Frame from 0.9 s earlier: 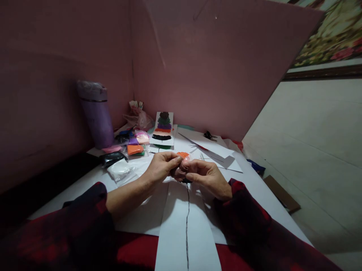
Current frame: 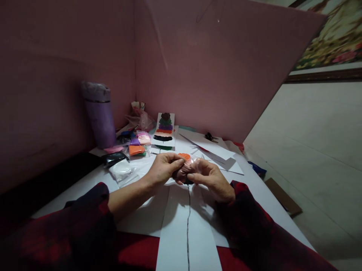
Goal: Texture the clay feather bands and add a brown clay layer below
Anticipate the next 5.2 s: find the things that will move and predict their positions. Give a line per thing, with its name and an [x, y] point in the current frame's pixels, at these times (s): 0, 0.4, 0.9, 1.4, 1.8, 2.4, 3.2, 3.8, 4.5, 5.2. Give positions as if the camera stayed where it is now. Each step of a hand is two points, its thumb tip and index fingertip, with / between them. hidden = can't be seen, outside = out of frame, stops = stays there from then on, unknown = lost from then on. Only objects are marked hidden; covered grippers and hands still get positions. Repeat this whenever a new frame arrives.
clear plastic bag of brown clay: [184, 172] [185, 169] [186, 174] [185, 173] [184, 175] [184, 172] [184, 161] [182, 163] [181, 168] [187, 168]
left hand: [193, 160]/[187, 164] [190, 158]/[186, 164] [189, 163]/[186, 167] [187, 163]/[186, 167] [187, 165]/[186, 171] [185, 159]/[184, 163] [190, 173]/[186, 180] [185, 177]/[185, 182] [185, 188]/[193, 194] [189, 158]/[187, 155]
right hand: [187, 175]/[187, 170] [195, 169]/[190, 167] [191, 175]/[185, 173] [188, 176]/[183, 174] [188, 176]/[188, 178] [187, 174]/[183, 173] [195, 173]/[186, 161] [194, 178]/[188, 182] [197, 183]/[189, 186] [190, 171]/[183, 166]

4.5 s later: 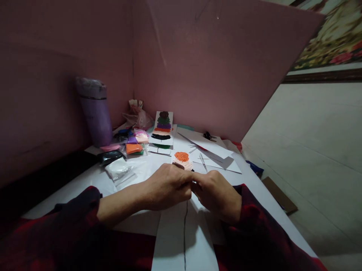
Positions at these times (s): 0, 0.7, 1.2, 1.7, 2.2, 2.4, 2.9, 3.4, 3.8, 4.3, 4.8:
left hand: [182, 186]/[190, 192] [186, 156]/[184, 154] [187, 162]/[186, 158] [184, 160]/[181, 157] [191, 166]/[182, 158] [192, 169]/[180, 160] [189, 164]/[179, 158] [191, 166]/[182, 161] [191, 166]/[181, 160] [191, 168]/[183, 163] [190, 165]/[180, 160]
right hand: [194, 182]/[186, 184] [187, 169]/[181, 164] [186, 172]/[184, 175] [184, 170]/[182, 168] [187, 170]/[184, 165] [185, 174]/[182, 166] [188, 164]/[189, 167] [188, 175]/[184, 175] [189, 167]/[189, 169] [188, 177]/[187, 178] [187, 169]/[187, 169]

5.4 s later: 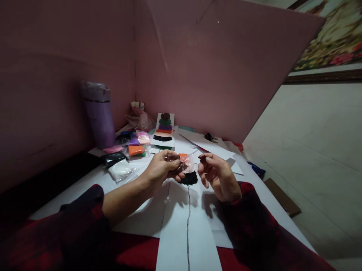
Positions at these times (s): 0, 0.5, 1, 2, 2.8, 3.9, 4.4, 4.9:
clear plastic bag of brown clay: [180, 162] [180, 160] [183, 164] [185, 168] [183, 165] [181, 162] stops
left hand: [181, 162]/[178, 157] [184, 160]/[179, 156] [190, 161]/[183, 158] [196, 165]/[187, 164] [192, 163]/[184, 160] [180, 160]/[178, 155] stops
right hand: [205, 156]/[202, 158] [203, 157]/[201, 159] [191, 167]/[188, 167] [188, 175]/[186, 176] [191, 174]/[188, 173] [200, 160]/[202, 165] [203, 156]/[194, 157] [196, 162]/[194, 164]

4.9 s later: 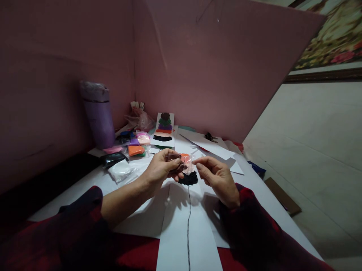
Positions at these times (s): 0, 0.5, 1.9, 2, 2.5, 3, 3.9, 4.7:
left hand: [182, 159]/[179, 156] [193, 162]/[184, 160] [196, 166]/[188, 162] [196, 168]/[188, 161] [193, 174]/[185, 162] [192, 176]/[190, 168] [189, 174]/[187, 160] [189, 174]/[188, 163]
right hand: [196, 163]/[194, 164] [191, 171]/[188, 172] [191, 167]/[193, 171] [192, 166]/[193, 172] [191, 174]/[191, 175] [191, 175]/[191, 174] [192, 171]/[192, 170] [195, 169]/[196, 170]

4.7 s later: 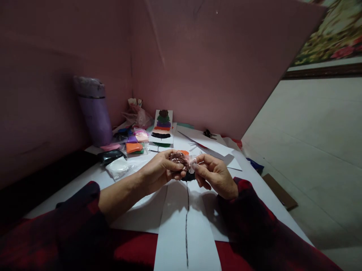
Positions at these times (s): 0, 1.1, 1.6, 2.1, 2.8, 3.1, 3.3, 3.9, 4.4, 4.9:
clear plastic bag of brown clay: [180, 161] [174, 157] [173, 157] [179, 159] [179, 159] [180, 162] [180, 167] [182, 172] [181, 174] [182, 176]
left hand: [186, 169]/[185, 159] [179, 163]/[177, 153] [179, 163]/[175, 153] [181, 157]/[179, 154] [184, 164]/[178, 154] [187, 166]/[177, 157] [193, 163]/[187, 156] [198, 162]/[190, 166] [195, 159]/[188, 167] [195, 165]/[188, 167]
right hand: [192, 164]/[193, 166] [199, 155]/[203, 161] [200, 154]/[197, 156] [198, 155]/[196, 156] [193, 158]/[194, 163] [194, 156]/[195, 161] [193, 159]/[196, 164] [193, 161]/[195, 163] [193, 160]/[193, 166] [189, 164]/[192, 168]

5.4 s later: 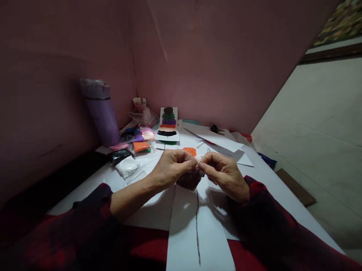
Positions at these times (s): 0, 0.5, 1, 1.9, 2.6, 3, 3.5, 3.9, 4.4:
clear plastic bag of brown clay: [189, 178] [191, 167] [192, 164] [192, 160] [191, 164] [190, 166] [187, 157] [147, 126] [154, 124]
left hand: [200, 164]/[195, 168] [199, 157]/[194, 162] [196, 157]/[193, 162] [196, 153]/[194, 161] [199, 156]/[193, 161] [201, 158]/[193, 165] [189, 145]/[185, 154] [151, 126]/[151, 130] [197, 161]/[206, 158]
right hand: [198, 164]/[202, 170] [200, 157]/[202, 163] [201, 155]/[203, 165] [201, 156]/[204, 166] [199, 156]/[202, 164] [198, 157]/[201, 167] [204, 149]/[202, 154] [205, 148]/[202, 151] [208, 146]/[192, 158]

